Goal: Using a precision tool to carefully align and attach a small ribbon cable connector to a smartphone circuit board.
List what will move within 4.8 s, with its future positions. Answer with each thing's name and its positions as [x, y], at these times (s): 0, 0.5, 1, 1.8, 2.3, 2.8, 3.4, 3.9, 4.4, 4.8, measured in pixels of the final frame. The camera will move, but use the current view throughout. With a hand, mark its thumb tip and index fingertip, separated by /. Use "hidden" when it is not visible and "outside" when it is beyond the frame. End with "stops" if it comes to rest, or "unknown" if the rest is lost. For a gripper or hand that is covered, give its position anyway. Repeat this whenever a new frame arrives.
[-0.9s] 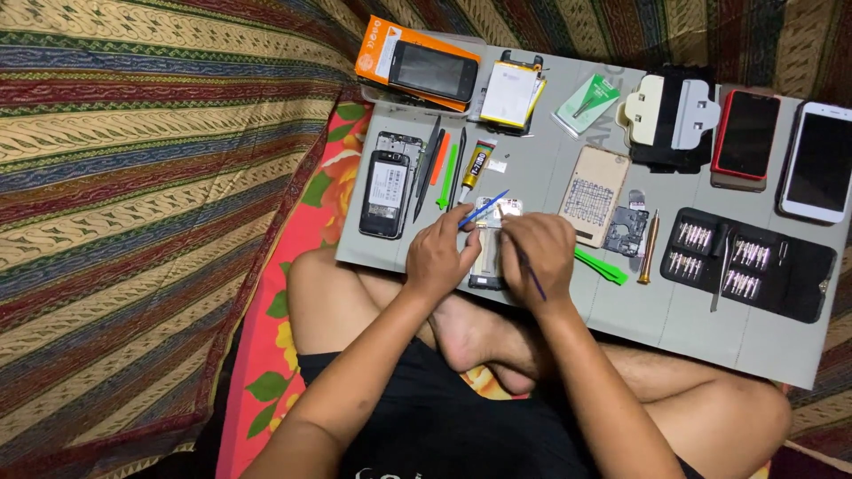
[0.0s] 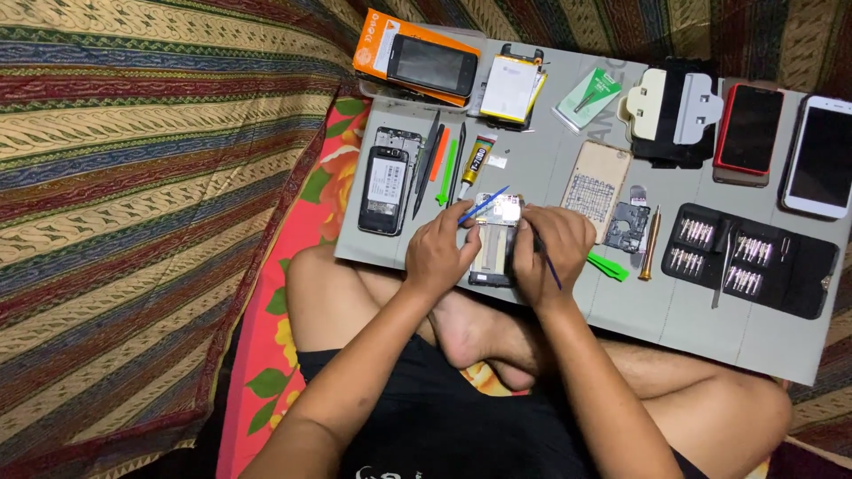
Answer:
thin purple-handled brush: [543, 254] [524, 258] [544, 255] [526, 257] [539, 251] [530, 253] [537, 249] [522, 257] [537, 250] [535, 251]
right hand: [519, 217]/[518, 217] [503, 224]/[502, 224] [517, 220]/[514, 221] [504, 227]/[503, 226] [514, 220]/[513, 218] [507, 222]/[506, 220] [513, 219]/[511, 217] [498, 227]/[497, 225] [510, 220]/[510, 218] [510, 222]/[508, 221]

